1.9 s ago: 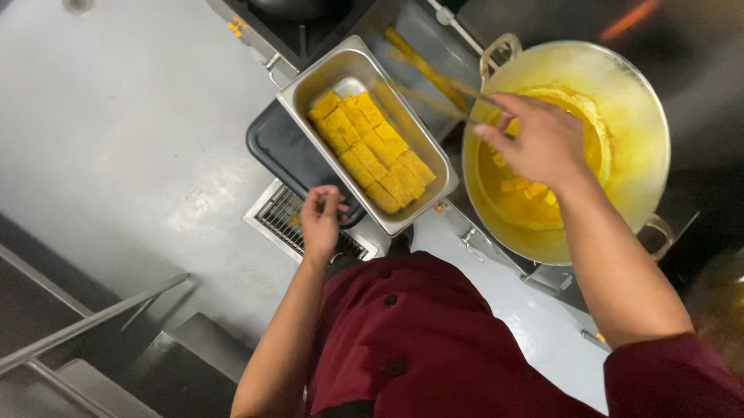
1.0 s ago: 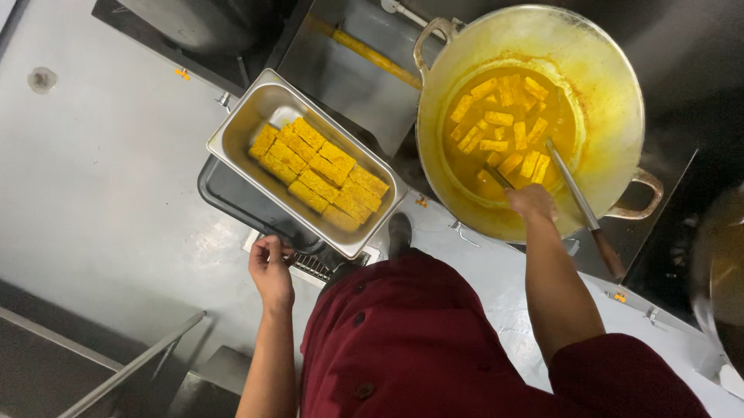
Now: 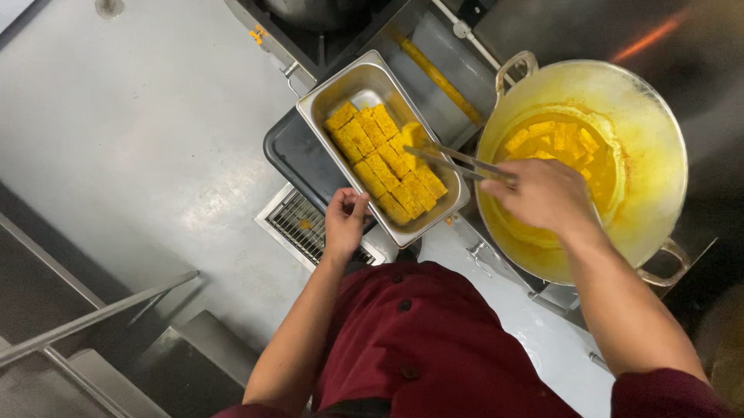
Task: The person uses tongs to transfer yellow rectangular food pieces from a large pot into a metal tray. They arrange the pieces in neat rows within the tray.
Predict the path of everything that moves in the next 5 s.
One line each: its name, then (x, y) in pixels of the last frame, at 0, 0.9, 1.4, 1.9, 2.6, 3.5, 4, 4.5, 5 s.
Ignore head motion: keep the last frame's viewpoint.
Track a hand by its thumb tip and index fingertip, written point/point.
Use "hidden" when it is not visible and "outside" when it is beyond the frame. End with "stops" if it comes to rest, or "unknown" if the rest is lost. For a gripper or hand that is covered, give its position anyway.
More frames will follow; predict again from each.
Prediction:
metal tongs: (459, 165) (512, 152) (535, 186) (530, 184) (583, 193) (391, 155) (392, 150) (387, 145) (428, 183)
yellow food piece: (410, 139) (405, 154) stops
yellow food piece: hidden hidden hidden hidden (558, 169) (339, 139) (344, 135) stops
left hand: (366, 196)/(362, 198) (354, 200)/(354, 202) (333, 213)/(333, 216) (336, 214)/(336, 216) (344, 205)/(345, 207) (360, 197)/(357, 200) stops
right hand: (488, 189)/(501, 177) (530, 184)/(548, 171) (543, 201)/(551, 225) (535, 194)/(545, 212) (596, 225)/(596, 230) (411, 173)/(427, 167) (412, 176)/(432, 166) (411, 169)/(428, 159) (449, 207)/(471, 202)

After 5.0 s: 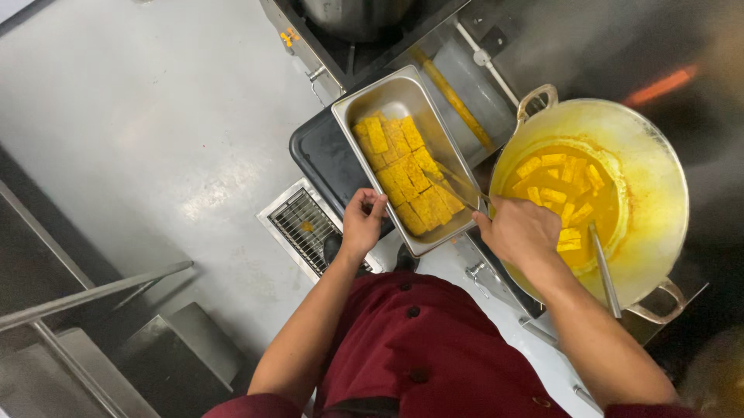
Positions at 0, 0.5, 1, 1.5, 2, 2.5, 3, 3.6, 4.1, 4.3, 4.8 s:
metal tongs: (456, 189) (409, 150) (407, 170) (572, 177) (557, 215) (584, 208) (435, 161) (516, 182) (567, 195) (545, 204) (557, 213)
yellow food pieces: hidden hidden hidden hidden (539, 197) (561, 187) (400, 135) stops
left hand: (385, 197)/(381, 199) (384, 197)/(380, 199) (383, 196)/(380, 199) (385, 197)/(382, 199) (383, 195)/(379, 197) (387, 195)/(388, 199) (399, 200)/(402, 202) (397, 200)/(400, 202) (393, 200)/(395, 205) stops
right hand: (475, 215)/(495, 213) (429, 178)/(451, 169) (425, 194)/(443, 189) (576, 210)/(586, 212) (559, 230)/(579, 236) (591, 231)/(603, 234) (455, 186)/(468, 179) (437, 162)/(448, 146) (571, 212)/(574, 234) (549, 217)/(550, 239) (560, 229)/(567, 238)

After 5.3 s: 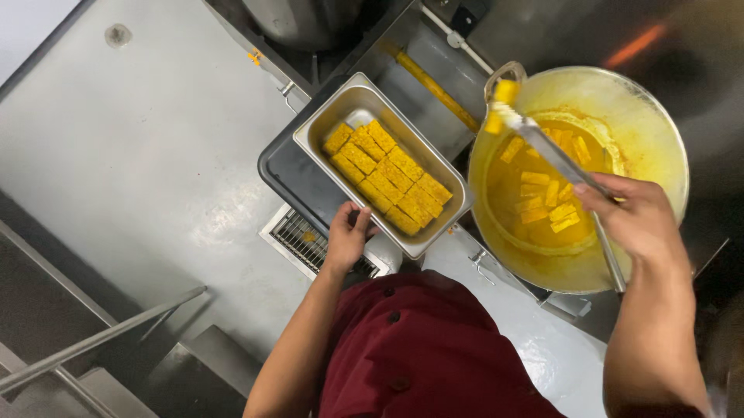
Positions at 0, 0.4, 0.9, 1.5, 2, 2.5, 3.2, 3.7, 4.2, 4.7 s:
metal tongs: (556, 157) (410, 162) (558, 156) (549, 219) (538, 207) (565, 212) (498, 197) (464, 212) (440, 213) (444, 186)
yellow food pieces: (502, 106) (383, 139) (380, 135) (380, 135) (380, 135) (380, 135) (380, 135) (380, 135) (380, 135) hidden
pair of yellow food pieces: hidden hidden hidden (531, 212) (523, 195) (553, 195) (438, 181) (423, 188) (419, 181) (415, 177)
right hand: (575, 191)/(582, 181) (417, 179)/(433, 164) (576, 195)/(573, 204) (556, 229)/(553, 240) (540, 215)/(540, 224) (571, 241)/(568, 248) (537, 223)/(536, 210) (482, 239)/(505, 229) (462, 244)/(485, 236) (465, 219)/(492, 206)

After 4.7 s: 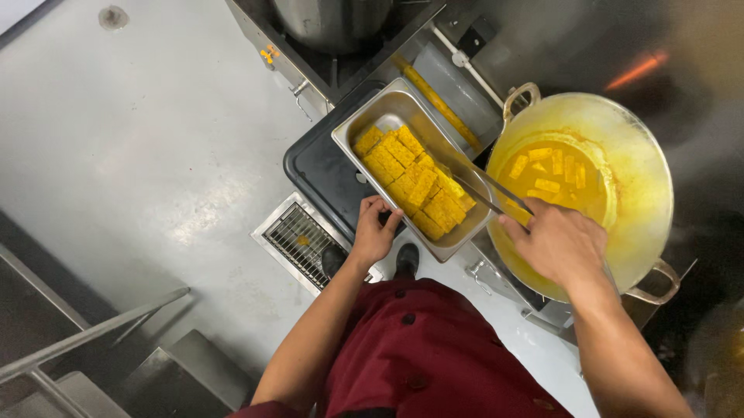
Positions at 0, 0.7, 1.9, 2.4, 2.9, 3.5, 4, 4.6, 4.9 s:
metal tongs: (482, 189) (463, 152) (451, 179) (390, 129) (544, 119) (590, 248) (575, 233) (580, 232) (582, 241)
pair of yellow food pieces: (445, 180) (413, 140) stops
pair of yellow food pieces: (551, 235) (551, 235) (551, 235) (551, 235) (551, 235) (551, 235) (547, 210) (558, 204) (560, 211)
left hand: (401, 210)/(396, 211) (402, 212)/(396, 211) (399, 211)/(393, 210) (394, 211)/(394, 210) (391, 208)/(390, 209) (370, 211)/(372, 217) (362, 218)/(365, 223) (364, 216)/(366, 221) (378, 213)/(378, 216)
right hand: (504, 221)/(527, 211) (482, 176)/(498, 157) (517, 174)/(483, 155) (439, 132)/(435, 115) (572, 165)/(589, 141) (610, 275)/(619, 261) (587, 252)/(596, 238) (588, 257)/(602, 251) (590, 263)/(605, 258)

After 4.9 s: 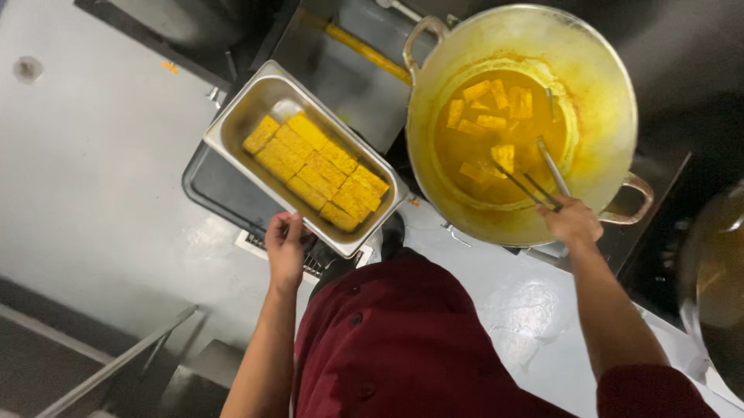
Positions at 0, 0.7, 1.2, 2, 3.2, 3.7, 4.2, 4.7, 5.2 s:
metal tongs: (527, 186) (401, 222) (520, 170) (504, 152) (312, 178) (388, 225) (392, 231) (397, 213) (385, 192)
pair of yellow food pieces: (502, 158) (356, 202) (341, 200) (341, 200) (341, 200) (348, 202) (346, 203) (336, 216) (336, 216)
yellow food piece: hidden (473, 131) (473, 131) (481, 127) (274, 162) stops
left hand: (297, 216)/(299, 219) (300, 211)/(306, 214) (260, 235)/(265, 242) (262, 240)/(267, 246) (255, 235)/(261, 240) stops
right hand: (537, 207)/(554, 197) (424, 246)/(440, 215) (529, 201)/(553, 178) (511, 174)/(525, 165) (335, 203)/(354, 176) (416, 254)/(435, 222) (420, 258)/(433, 233) (414, 232)/(417, 200) (417, 218)/(423, 179)

